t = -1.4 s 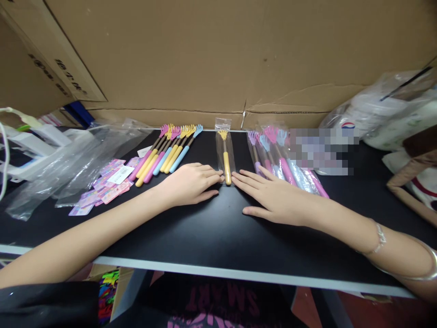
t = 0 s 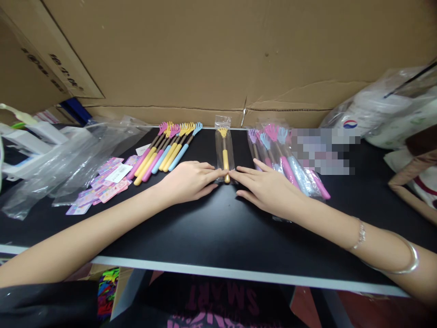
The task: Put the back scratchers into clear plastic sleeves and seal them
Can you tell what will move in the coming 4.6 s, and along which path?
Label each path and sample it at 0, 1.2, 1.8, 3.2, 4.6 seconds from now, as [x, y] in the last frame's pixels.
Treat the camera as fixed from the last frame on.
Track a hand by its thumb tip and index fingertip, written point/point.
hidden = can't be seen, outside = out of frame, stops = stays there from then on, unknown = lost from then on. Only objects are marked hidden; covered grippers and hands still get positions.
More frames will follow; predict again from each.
left hand: [219, 183]/[226, 172] [218, 180]/[226, 170] [218, 175]/[226, 170] [225, 185]/[235, 178] [225, 192]/[220, 181]
right hand: [237, 190]/[229, 173] [237, 198]/[226, 176] [236, 197]/[226, 176] [230, 206]/[223, 190] [235, 189]/[235, 185]

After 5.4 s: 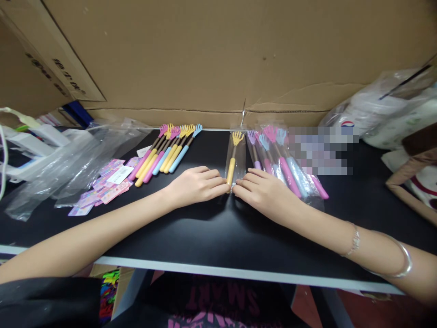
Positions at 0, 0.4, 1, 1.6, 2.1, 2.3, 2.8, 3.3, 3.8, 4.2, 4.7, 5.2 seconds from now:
yellow back scratcher in clear sleeve: [233, 159] [233, 160] [235, 160] [235, 160] [234, 160] [234, 160] [237, 161] [239, 160] [243, 159] stops
left hand: [225, 187]/[221, 187] [226, 185]/[219, 189] [226, 186]/[227, 184] [220, 189]/[224, 189] [217, 185]/[224, 186] [217, 184]/[225, 185] [218, 185]/[224, 185] [218, 185]/[227, 184] [221, 188]/[234, 181] [220, 187]/[233, 180] [192, 154]/[196, 145] [193, 155]/[196, 151]
right hand: [239, 188]/[237, 190] [239, 188]/[235, 192] [242, 186]/[239, 189] [246, 207]/[239, 192] [237, 197]/[231, 186] [236, 197]/[230, 186] [236, 192]/[230, 189] [238, 192]/[234, 189] [243, 191]/[238, 185] [240, 192]/[235, 186] [231, 215]/[223, 216] [230, 215]/[224, 218]

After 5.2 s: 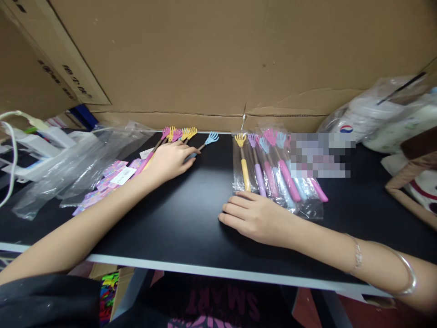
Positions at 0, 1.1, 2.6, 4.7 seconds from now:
light blue back scratcher: [195, 152] [213, 170] [218, 170] [218, 168]
left hand: [195, 157]/[197, 153] [210, 170]/[216, 167] [212, 176]/[222, 165] [122, 126]/[124, 125]
right hand: [230, 217]/[225, 219] [230, 216]/[222, 217] [245, 185]/[243, 172] [230, 209]/[224, 207]

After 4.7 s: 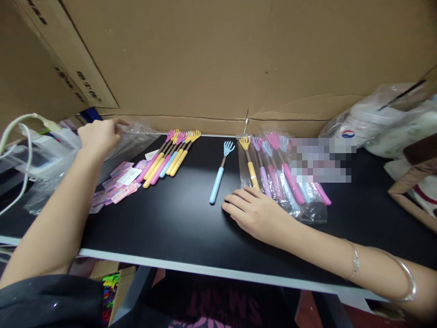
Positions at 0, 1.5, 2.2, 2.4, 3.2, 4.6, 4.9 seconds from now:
clear plastic sleeve: [113, 146] [234, 178] [233, 165] [240, 161] [229, 136] [232, 171] [224, 167]
left hand: [129, 129]/[131, 127] [212, 172]/[229, 170] [206, 165]/[207, 159] [204, 167]/[208, 162] [187, 131]/[180, 131] [229, 202]/[235, 194] [223, 190]/[230, 176]
right hand: [232, 211]/[226, 209] [255, 170]/[252, 175] [285, 145]/[287, 143] [296, 138]/[293, 137] [290, 134]/[292, 129] [239, 193]/[233, 187] [246, 183]/[246, 181]

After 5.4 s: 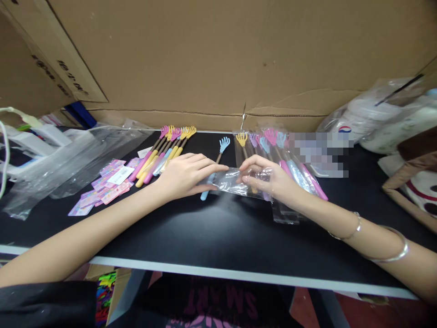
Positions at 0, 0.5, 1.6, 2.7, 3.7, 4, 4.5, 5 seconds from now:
light blue back scratcher: [216, 166] [216, 166] [216, 166] [216, 166] [217, 172] [217, 174] [236, 162] [281, 156]
clear plastic sleeve: [216, 179] [215, 181] [212, 183] [198, 149] [194, 150] [195, 150] [191, 154] [195, 167]
left hand: [220, 188]/[225, 168] [221, 196]/[225, 172] [222, 198]/[225, 174] [201, 158]/[206, 151] [199, 158]/[201, 146] [199, 156]/[201, 145] [202, 162]/[204, 148] [210, 177]/[214, 159]
right hand: [240, 179]/[242, 172] [241, 182]/[240, 173] [239, 187]/[239, 176] [245, 164]/[240, 165] [212, 172]/[217, 172] [212, 179]/[214, 172] [239, 168]/[234, 159] [283, 161]/[276, 161]

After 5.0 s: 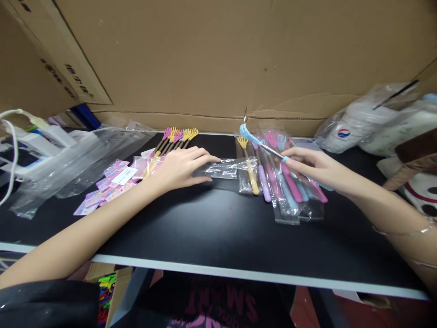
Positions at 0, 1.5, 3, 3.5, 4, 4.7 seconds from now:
light blue back scratcher: [282, 158] [279, 176] [258, 179] [257, 178] [256, 180] [256, 181]
clear plastic sleeve: [198, 168] [203, 170] [206, 174] stops
left hand: [212, 178]/[216, 160] [215, 180]/[220, 161] [220, 186]/[227, 167] [220, 185]/[228, 166] [220, 187]/[230, 169] [223, 190]/[233, 171]
right hand: [284, 163]/[277, 163] [281, 178]/[280, 177] [270, 179]/[260, 176] [271, 179]/[261, 177] [268, 182]/[259, 179] [266, 183]/[255, 179]

